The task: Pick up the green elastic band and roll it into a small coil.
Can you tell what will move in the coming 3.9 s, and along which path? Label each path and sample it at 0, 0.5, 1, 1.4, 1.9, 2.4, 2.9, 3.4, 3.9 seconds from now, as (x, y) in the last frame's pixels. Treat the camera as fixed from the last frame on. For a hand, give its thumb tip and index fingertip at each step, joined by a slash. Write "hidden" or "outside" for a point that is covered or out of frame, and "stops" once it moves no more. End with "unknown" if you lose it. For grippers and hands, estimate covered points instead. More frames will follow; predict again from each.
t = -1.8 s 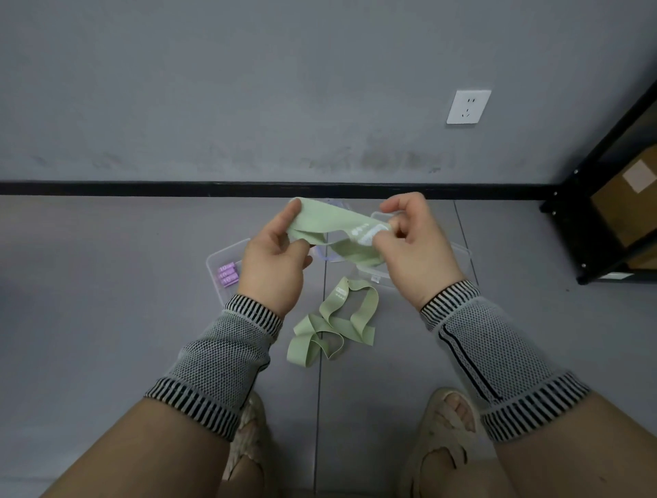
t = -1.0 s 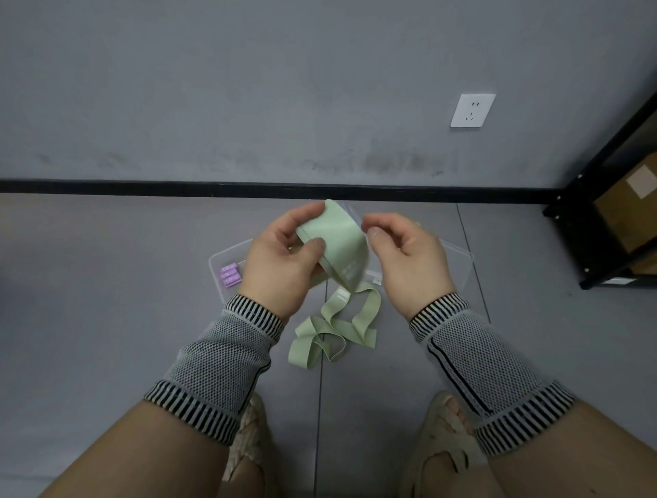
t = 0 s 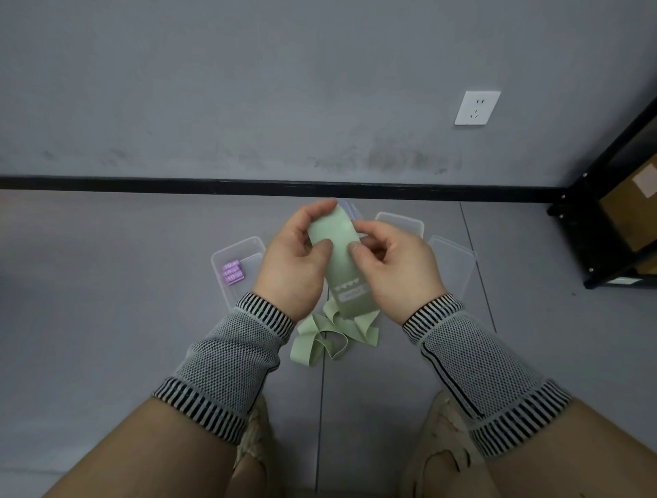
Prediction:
light green elastic band: (342, 259) (364, 251) (362, 248) (355, 253) (365, 261) (346, 286) (347, 287) (349, 281) (343, 304)
left hand: (327, 243)/(338, 204) (345, 256)/(358, 209) (349, 247)/(347, 208) (329, 232)/(328, 206) (346, 238)/(348, 236) (339, 238)/(343, 237) (344, 239)/(345, 248) (344, 242)/(340, 247) (342, 242)/(343, 256)
right hand: (350, 238)/(344, 221) (380, 225)/(372, 205) (369, 226)/(364, 218) (361, 239)/(357, 221) (380, 213)/(382, 234) (359, 236)/(357, 233) (356, 236)/(356, 238) (353, 240)/(350, 238) (349, 251)/(348, 256)

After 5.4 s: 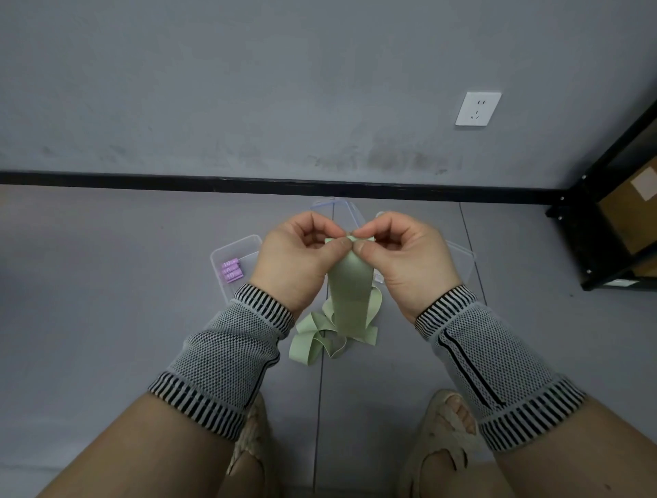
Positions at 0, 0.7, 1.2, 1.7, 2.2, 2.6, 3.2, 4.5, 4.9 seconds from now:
light green elastic band: (351, 279) (359, 278) (343, 282) (358, 282) (343, 264) (353, 278) (357, 269) (350, 262) (344, 268)
left hand: (353, 244)/(344, 239) (350, 242)/(342, 238) (339, 243)/(336, 233) (340, 244)/(339, 232) (336, 237)/(334, 229) (334, 226)/(348, 223) (340, 228)/(341, 229) (335, 222)/(344, 220) (341, 223)/(339, 220)
right hand: (351, 244)/(356, 238) (355, 240)/(360, 235) (350, 244)/(358, 230) (357, 238)/(364, 230) (355, 234)/(361, 219) (363, 226)/(368, 218) (359, 231)/(367, 224) (359, 231)/(365, 218) (354, 232)/(359, 221)

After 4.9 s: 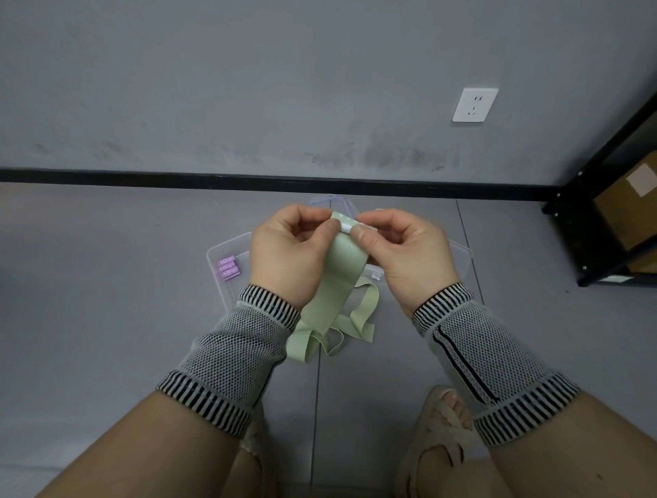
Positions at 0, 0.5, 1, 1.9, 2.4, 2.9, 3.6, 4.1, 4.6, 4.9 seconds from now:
light green elastic band: (340, 265) (329, 271) (311, 279) (317, 260) (318, 256) (325, 259) (317, 256) (319, 261) (317, 266) (321, 259)
left hand: (336, 220)/(334, 216) (336, 227)/(331, 223) (323, 255)/(315, 242) (310, 251)/(302, 255) (305, 255)/(306, 239) (316, 255)/(314, 235) (336, 252)/(319, 232) (337, 245)/(324, 237) (340, 258)/(330, 242) (316, 244)/(309, 240)
right hand: (349, 229)/(354, 217) (341, 243)/(345, 232) (326, 304)/(317, 236) (339, 292)/(338, 237) (326, 287)/(330, 229) (335, 282)/(332, 232) (334, 282)/(330, 221) (327, 285)/(327, 229) (327, 294)/(328, 232) (346, 288)/(347, 233)

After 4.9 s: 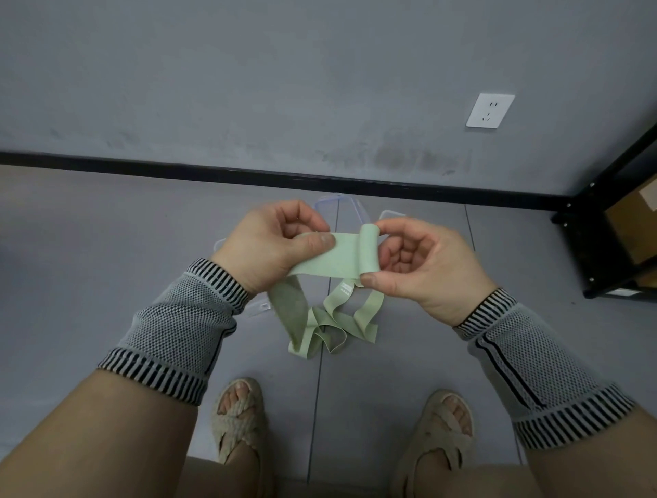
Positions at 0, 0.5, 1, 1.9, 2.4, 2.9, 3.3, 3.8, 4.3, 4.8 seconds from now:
light green elastic band: (337, 256) (346, 267) (340, 261) (338, 256) (338, 267) (346, 269) (339, 264) (340, 273) (339, 249) (349, 256)
left hand: (332, 241)/(325, 237) (364, 261)/(345, 240) (357, 255)/(342, 241) (354, 238)/(343, 233) (345, 245)/(344, 247) (356, 246)/(341, 239) (356, 245)/(337, 234) (351, 260)/(333, 243) (351, 233)/(330, 219) (352, 223)/(339, 225)
right hand: (362, 285)/(363, 232) (350, 294)/(354, 253) (347, 290)/(353, 233) (346, 282)/(350, 212) (347, 296)/(350, 238) (353, 294)/(354, 242) (353, 290)/(351, 218) (351, 299)/(349, 245) (351, 248)/(367, 216) (358, 244)/(366, 225)

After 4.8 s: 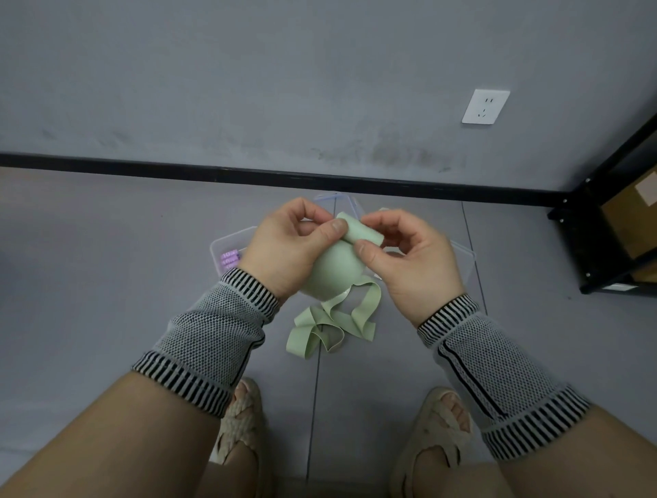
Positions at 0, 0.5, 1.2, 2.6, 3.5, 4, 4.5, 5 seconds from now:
light green elastic band: (343, 255) (344, 256) (328, 272) (349, 239) stops
left hand: (345, 221)/(332, 224) (341, 224)/(334, 212) (338, 252)/(331, 236) (332, 229)/(316, 193) (364, 233)/(334, 198) (339, 236)/(330, 211) (346, 235)/(334, 208) (351, 234)/(330, 209)
right hand: (352, 242)/(359, 224) (361, 233)/(368, 224) (336, 297)/(332, 228) (356, 267)/(368, 217) (341, 265)/(347, 222) (340, 274)/(353, 226) (348, 270)/(354, 227) (337, 269)/(348, 208)

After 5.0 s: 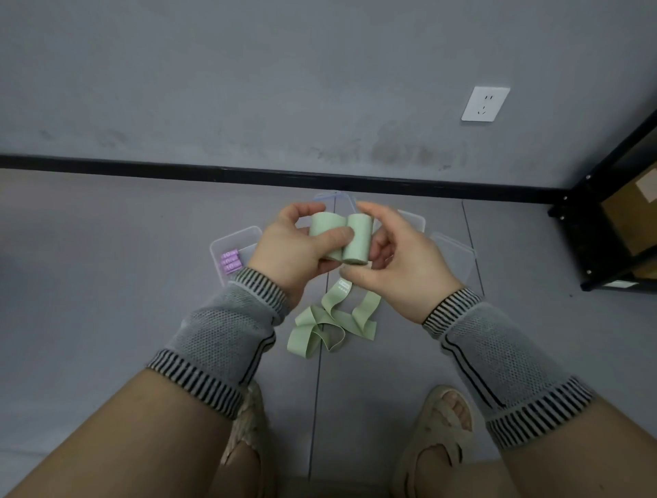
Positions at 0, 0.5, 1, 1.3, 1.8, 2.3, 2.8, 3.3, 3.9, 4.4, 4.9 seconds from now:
light green elastic band: (345, 237) (363, 224) (355, 249) (353, 239) (367, 223) (358, 254) (354, 242) (356, 251) (351, 218) (356, 222) (361, 218)
left hand: (352, 233)/(330, 208) (335, 221)/(329, 206) (355, 240)/(342, 220) (355, 235)/(337, 218) (337, 221)/(333, 206) (367, 248)/(344, 226) (333, 236)/(332, 221) (340, 242)/(336, 224) (349, 226)/(342, 209) (352, 238)/(352, 215) (362, 234)/(359, 207)
right hand: (338, 268)/(349, 207) (385, 231)/(371, 203) (349, 269)/(354, 231) (342, 266)/(355, 211) (364, 242)/(368, 205) (346, 278)/(351, 234) (344, 271)/(356, 223) (346, 277)/(351, 233) (351, 239)/(362, 229) (372, 224)/(380, 205) (374, 214)/(378, 199)

